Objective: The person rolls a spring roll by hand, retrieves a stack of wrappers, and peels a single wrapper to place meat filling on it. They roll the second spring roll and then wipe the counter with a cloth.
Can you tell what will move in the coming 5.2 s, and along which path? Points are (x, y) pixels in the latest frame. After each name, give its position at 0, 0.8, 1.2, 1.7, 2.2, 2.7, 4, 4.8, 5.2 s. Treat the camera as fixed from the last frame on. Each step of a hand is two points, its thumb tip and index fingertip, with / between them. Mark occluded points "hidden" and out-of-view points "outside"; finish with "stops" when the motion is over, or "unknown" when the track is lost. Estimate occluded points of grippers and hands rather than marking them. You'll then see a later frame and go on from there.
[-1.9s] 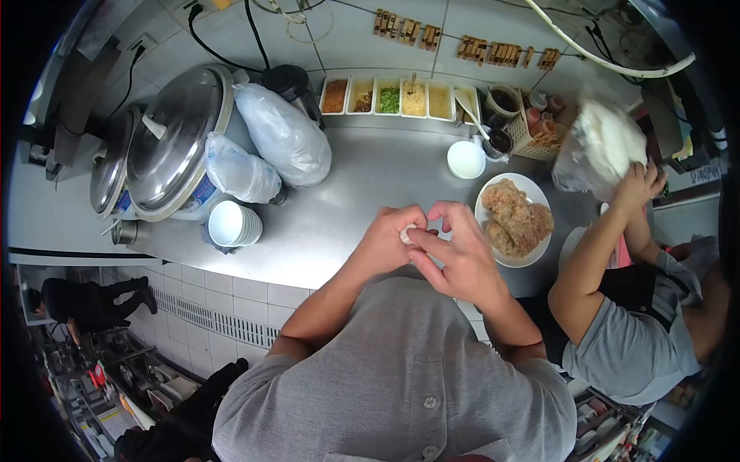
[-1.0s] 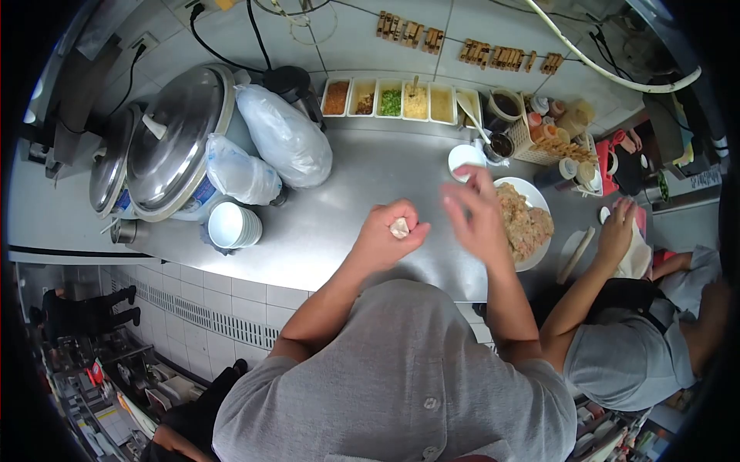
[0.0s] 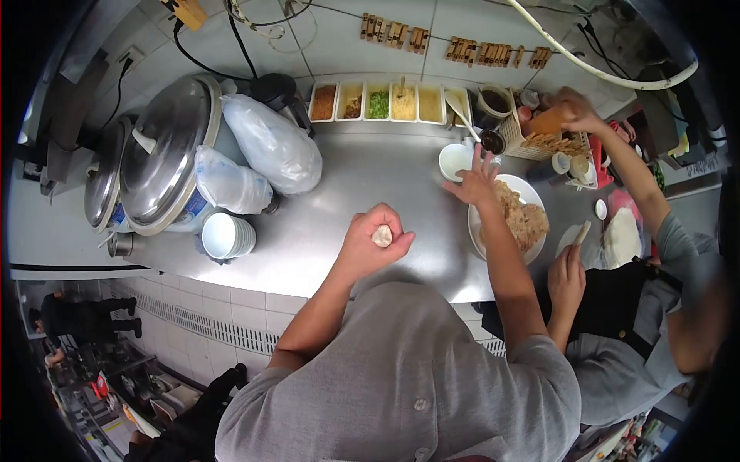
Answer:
rolled spring roll: (383, 236) (395, 233) (400, 251) (401, 253) (397, 256) (398, 256) (402, 235) (405, 229) (387, 199)
left hand: (411, 235)/(393, 234) (417, 238)/(405, 206) (423, 261)/(415, 226) (422, 263)/(417, 231) (420, 264)/(409, 247) (419, 265)/(411, 245) (382, 178)/(380, 154) (402, 218)/(407, 199) (363, 175)/(360, 170)
right hand: (445, 186)/(458, 175) (404, 264)/(401, 238) (410, 273)/(400, 255) (413, 279)/(407, 259) (405, 281)/(404, 264) (404, 280)/(411, 263) (386, 262)/(391, 256) (390, 249)/(399, 246) (403, 228)/(405, 214)

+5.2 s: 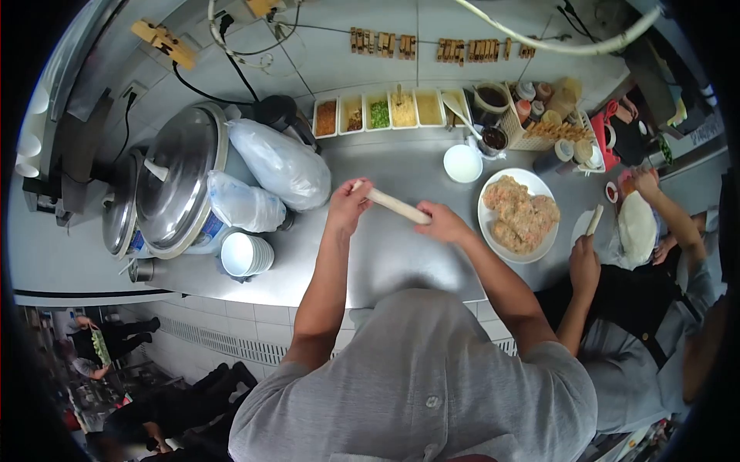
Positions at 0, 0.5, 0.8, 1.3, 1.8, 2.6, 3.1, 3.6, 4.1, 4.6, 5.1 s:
rolled spring roll: (395, 206) (385, 164) (384, 160) (383, 151) stops
left hand: (369, 185)/(367, 180) (356, 158)/(353, 157) (360, 161)/(354, 151) (357, 160)/(356, 150) (357, 156)/(357, 147) (372, 271)/(367, 251) (364, 274)/(361, 251) (387, 287)/(388, 269) (450, 363)/(454, 357) (534, 369)/(534, 365) (589, 387)/(589, 383)
right hand: (414, 233)/(415, 218) (411, 168)/(409, 159) (415, 164)/(411, 153) (417, 150)/(411, 145) (417, 150)/(414, 146) (424, 253)/(426, 242) (452, 299)/(461, 293) (421, 414)/(427, 410) (438, 444)/(437, 447) (440, 438)/(434, 439) (487, 431)/(484, 429)

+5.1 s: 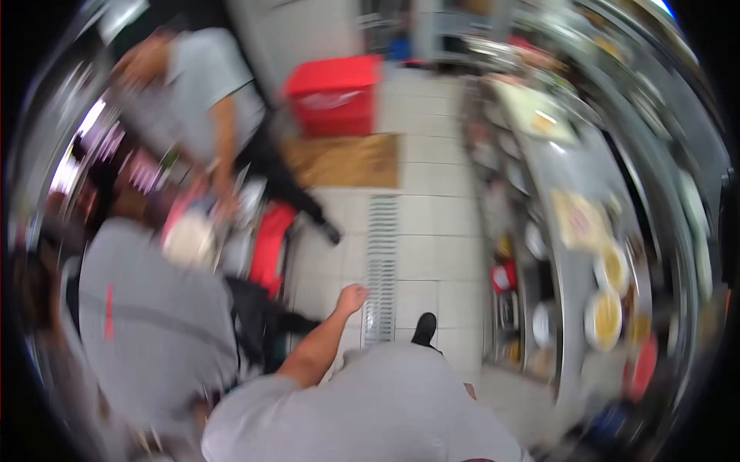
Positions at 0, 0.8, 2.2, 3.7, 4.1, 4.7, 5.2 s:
stack of pale wrappers: hidden (183, 237) (330, 343) outside hidden hidden outside
left hand: (367, 290)/(363, 288) (197, 231)/(190, 232) (335, 360)/(329, 368) outside unknown
right hand: (442, 389)/(441, 392) (432, 243)/(433, 245) (292, 291)/(288, 296) outside unknown

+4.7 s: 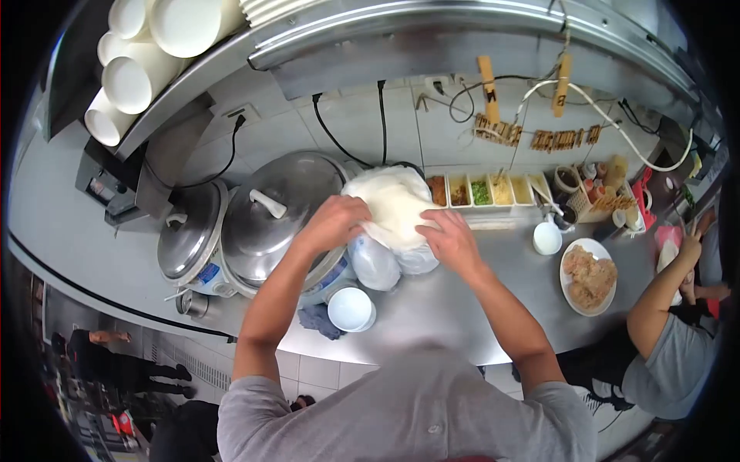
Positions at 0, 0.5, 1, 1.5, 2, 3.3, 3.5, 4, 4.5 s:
single thin round wrapper: hidden hidden hidden (484, 281) (529, 277) (496, 307) (494, 304) (522, 256) (500, 289)
left hand: (361, 230)/(368, 220) (394, 212)/(390, 202) (392, 160)/(384, 160) (465, 254)/(466, 245) (505, 264)/(504, 263) (498, 269)/(495, 262) (498, 271)/(496, 266) (492, 251)/(490, 247) (467, 319)/(471, 316)
right hand: (430, 236)/(419, 228) (447, 246)/(442, 239) (477, 254)/(476, 245) (496, 287)/(496, 258) (543, 277)/(539, 269) (525, 311)/(528, 308) (525, 309)/(527, 304) (547, 273)/(548, 270) (522, 321)/(519, 317)

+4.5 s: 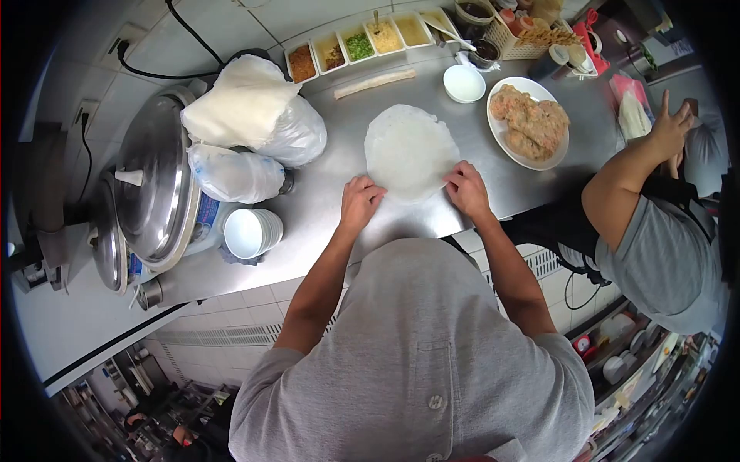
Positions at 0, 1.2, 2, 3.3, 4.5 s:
single thin round wrapper: (412, 151) (432, 146) (416, 165) (406, 183) (404, 182)
left hand: (381, 197)/(384, 192) (381, 119)/(380, 112) (386, 203)/(388, 199) (359, 163)/(356, 157) (362, 203)/(361, 192)
right hand: (450, 185)/(446, 181) (469, 129)/(469, 125) (456, 207)/(454, 203) (426, 234)/(425, 230) (466, 184)/(466, 174)

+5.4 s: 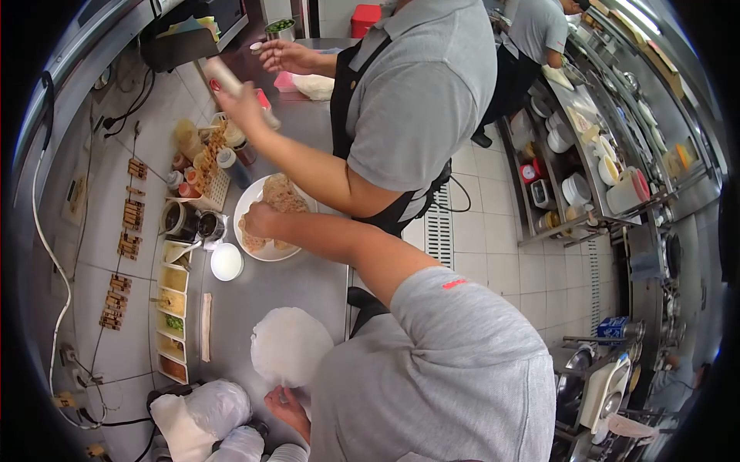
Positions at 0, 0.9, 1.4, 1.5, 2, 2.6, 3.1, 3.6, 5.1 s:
left hand: (287, 389)/(280, 388) (300, 394)/(289, 389) (294, 387)/(281, 382) (293, 383)/(278, 377) (305, 374)/(289, 367) (298, 374)/(287, 370) (296, 374)/(292, 372) (297, 373)/(283, 369) (299, 379)/(290, 375)
right hand: (258, 230)/(257, 226) (294, 373)/(278, 373) (295, 377)/(280, 377) (294, 375)/(282, 375) (303, 368)/(296, 367) stops

